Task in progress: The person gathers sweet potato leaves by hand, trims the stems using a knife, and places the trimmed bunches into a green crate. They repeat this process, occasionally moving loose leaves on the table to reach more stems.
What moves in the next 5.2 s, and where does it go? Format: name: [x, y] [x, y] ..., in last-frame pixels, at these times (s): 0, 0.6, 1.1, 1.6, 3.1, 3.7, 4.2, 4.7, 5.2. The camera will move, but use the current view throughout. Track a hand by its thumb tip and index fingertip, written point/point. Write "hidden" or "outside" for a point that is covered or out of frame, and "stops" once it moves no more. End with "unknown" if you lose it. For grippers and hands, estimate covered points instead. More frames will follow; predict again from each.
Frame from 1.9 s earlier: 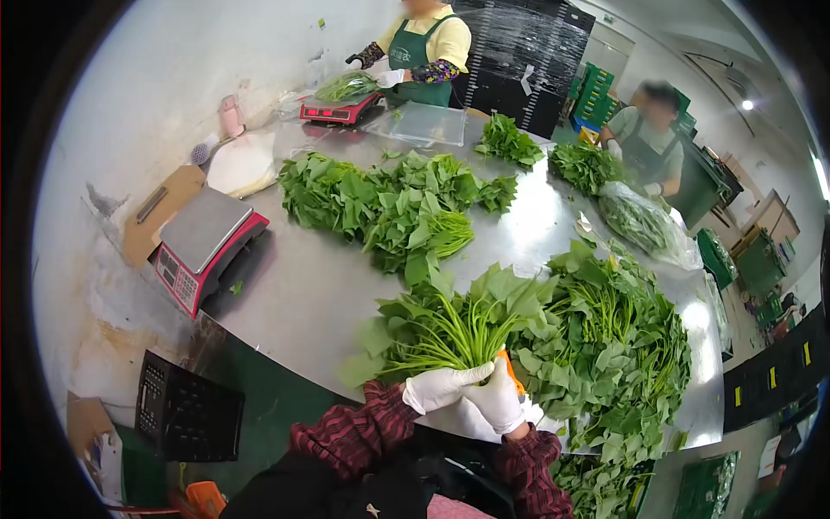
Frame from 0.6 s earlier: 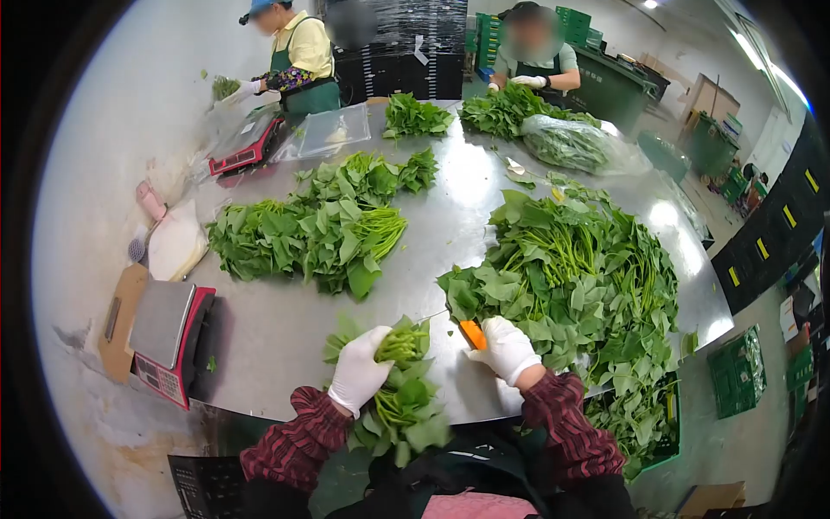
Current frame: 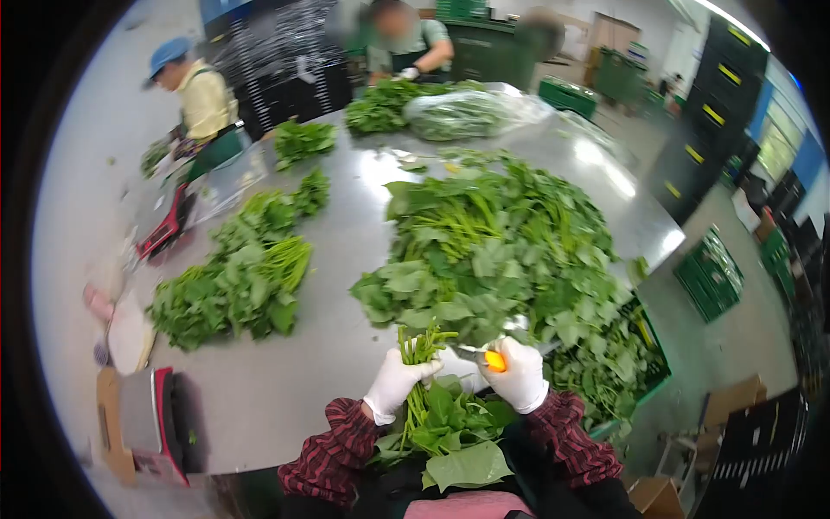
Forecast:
orange utility knife: [492, 359] [607, 383] [605, 380] [601, 383] [353, 319] [334, 358] [349, 362] [348, 360] [327, 353]
bunch of sweet potato leaves: [441, 413] [561, 432] [568, 411] [561, 407] [373, 378] [157, 264] [239, 217] [230, 224] [230, 224]
left hand: [439, 362]/[437, 361] [586, 398]/[583, 393] [576, 374]/[578, 357] [557, 374]/[564, 360] [387, 389]/[367, 339] [156, 245]/[145, 229] [235, 209]/[230, 192] [211, 190]/[212, 183] [351, 386]/[332, 351]
right hand: [482, 356]/[491, 351] [597, 379]/[600, 390] [591, 372]/[592, 383] [587, 375]/[586, 385] [374, 314]/[368, 320] [351, 371]/[360, 361] [372, 377]/[372, 353] [369, 378]/[367, 347] [346, 354]/[350, 360]

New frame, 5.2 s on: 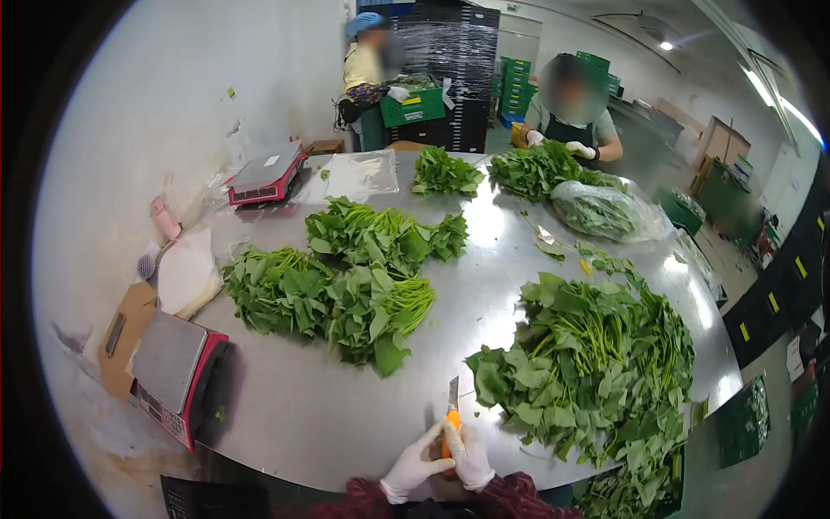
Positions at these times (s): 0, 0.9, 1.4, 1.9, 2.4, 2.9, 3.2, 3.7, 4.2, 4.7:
orange utility knife: [451, 428] [356, 438] [357, 431] stops
bunch of sweet potato leaves: hidden hidden hidden [605, 322] [655, 316] [565, 377] [561, 374] [571, 393] [515, 385] [487, 401]
left hand: [454, 460]/[443, 419] [383, 430]/[385, 408] [538, 471]/[551, 464] [572, 462]/[585, 453] [549, 458]/[560, 449] [563, 437]/[566, 432] [562, 439]/[566, 439] [560, 462]/[560, 456] [548, 456]/[545, 445] [549, 452]/[551, 447]
right hand: [455, 425]/[452, 429] [628, 414]/[620, 416] [621, 345]/[624, 349] [611, 347]/[610, 346] [672, 351]/[667, 356] [554, 454]/[556, 457] [643, 448]/[631, 450] [575, 441]/[581, 445] [657, 385]/[654, 382] [620, 388]/[622, 389]

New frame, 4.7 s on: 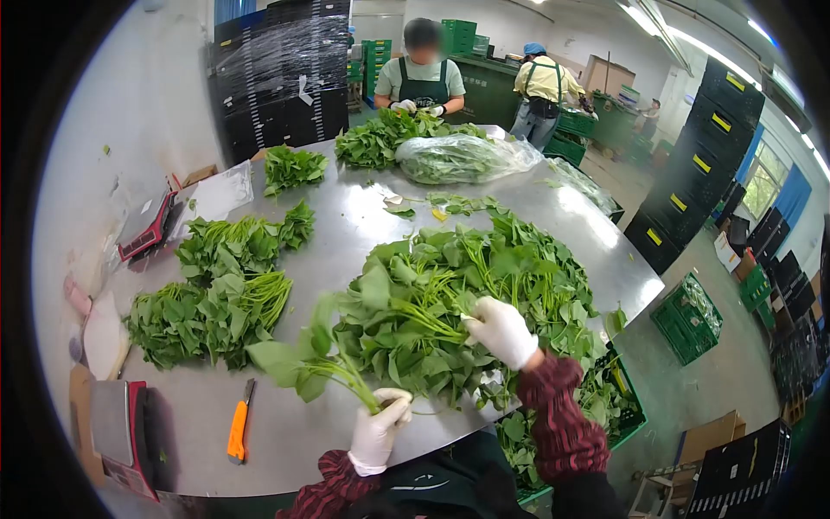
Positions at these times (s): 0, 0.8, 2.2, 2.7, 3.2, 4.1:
bunch of sweet potato leaves: [318, 363] [377, 351] [402, 356] [410, 365] [416, 377] [361, 337]
left hand: [404, 403]/[406, 397] [416, 394]/[426, 394] [432, 404]/[431, 405] [439, 404]/[435, 404] [454, 427]/[445, 417] [430, 390]/[431, 392]
right hand: [469, 320]/[475, 320] [544, 372]/[541, 373] [521, 408]/[525, 397] [440, 429]/[447, 438] [463, 422]/[459, 431] [475, 394]/[484, 409]

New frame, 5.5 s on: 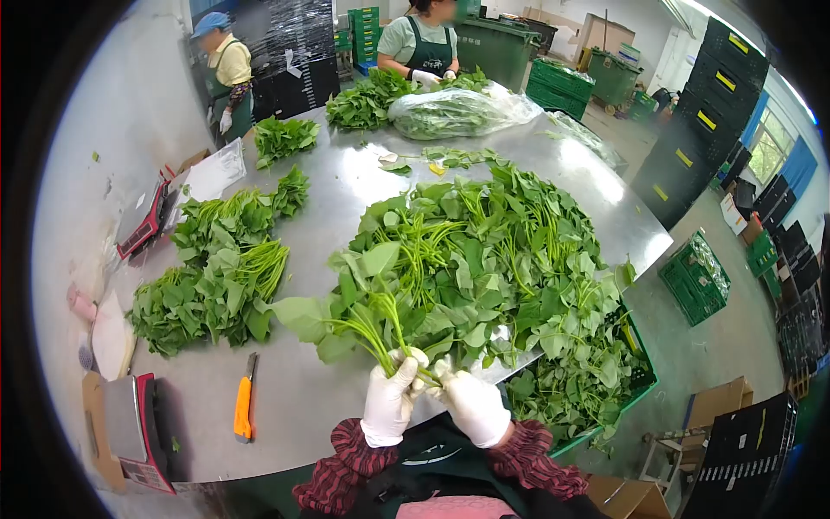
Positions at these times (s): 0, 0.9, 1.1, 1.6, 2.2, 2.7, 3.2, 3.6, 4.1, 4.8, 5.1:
bunch of sweet potato leaves: [363, 318] [292, 328] [328, 326] [279, 335] [261, 337] [265, 311] [317, 325] [271, 342] [261, 335] [311, 341] [284, 333]
left hand: [412, 360]/[419, 358] [326, 349]/[348, 353] [355, 359]/[378, 368] [323, 366]/[344, 383] [311, 363]/[329, 370] [330, 329]/[347, 319] [380, 354]/[392, 352] [317, 346]/[333, 353] [321, 362]/[326, 355] [366, 356]/[376, 352] [341, 350]/[351, 349]
right hand: [437, 390]/[441, 370] [459, 352]/[466, 327] [391, 385]/[399, 377] [402, 355]/[405, 369] [417, 264]/[434, 268] [376, 321]/[397, 327] [413, 367]/[411, 367] [497, 254]/[502, 273] [435, 224]/[434, 230] [419, 389]/[409, 389] [510, 318]/[508, 314]

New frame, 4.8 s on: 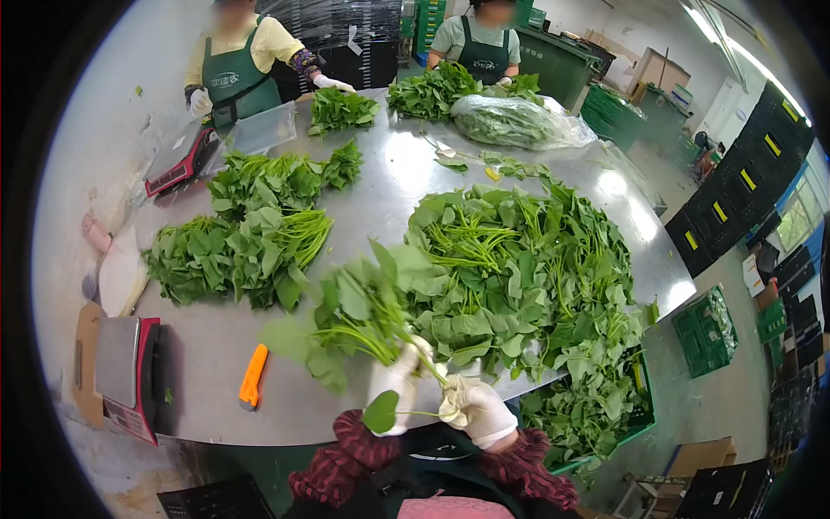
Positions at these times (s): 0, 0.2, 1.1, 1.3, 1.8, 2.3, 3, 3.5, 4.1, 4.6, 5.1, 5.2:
bunch of sweet potato leaves: [357, 322] [331, 308] [370, 309] [359, 304] [341, 313] [366, 307] [379, 310] [397, 321] [312, 324] [327, 319] [361, 321] [368, 318]
left hand: [415, 348]/[424, 345] [392, 337]/[400, 338] [434, 363]/[437, 359] [411, 353]/[413, 349] [377, 337]/[383, 335] [423, 339]/[423, 332] [420, 351]/[432, 356] [449, 373]/[453, 369] [358, 351]/[368, 347] [389, 333]/[391, 328] [421, 363]/[426, 355] [422, 368]/[425, 357]
right hand: [459, 388]/[447, 388] [554, 335]/[550, 330] [445, 363]/[449, 360] [446, 353]/[455, 352] [484, 238]/[494, 239] [442, 361]/[448, 352] [541, 334]/[536, 355] [453, 349]/[454, 349] [487, 249]/[499, 256] [507, 263]/[487, 277] [424, 375]/[432, 379] [420, 382]/[424, 384]

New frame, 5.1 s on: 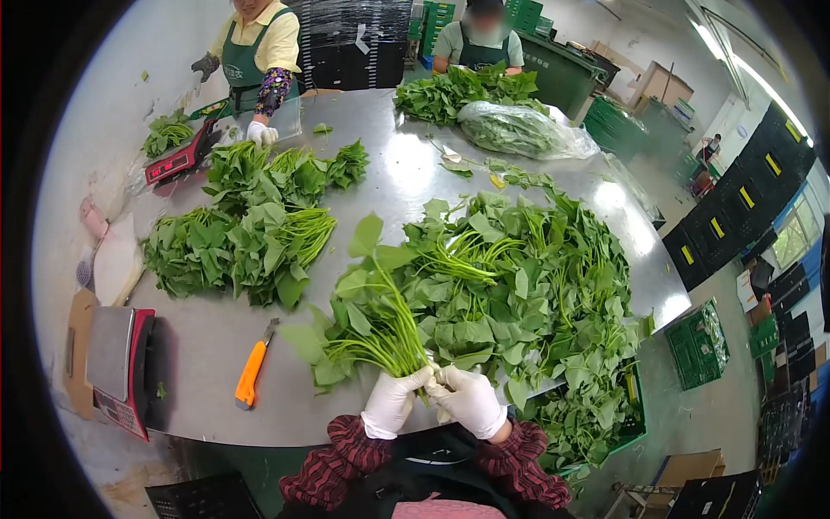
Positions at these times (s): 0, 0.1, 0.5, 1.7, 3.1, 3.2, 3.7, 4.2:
bunch of sweet potato leaves: [367, 324] [374, 322] [391, 332] [334, 328] [354, 325] [362, 322] [362, 314] [342, 310]
left hand: [427, 369]/[431, 361] [428, 373]/[430, 363] [423, 372]/[424, 365] [376, 351]/[389, 354] [408, 355]/[411, 352] [410, 356]/[413, 352] [420, 351]/[421, 347] [394, 353]/[401, 358]
right hand: [429, 381]/[435, 384] [425, 387]/[427, 389] [422, 385]/[425, 396] [572, 328]/[554, 340] [506, 281]/[504, 280] [508, 275]/[509, 275] [426, 375]/[435, 373] [452, 386]/[455, 383]

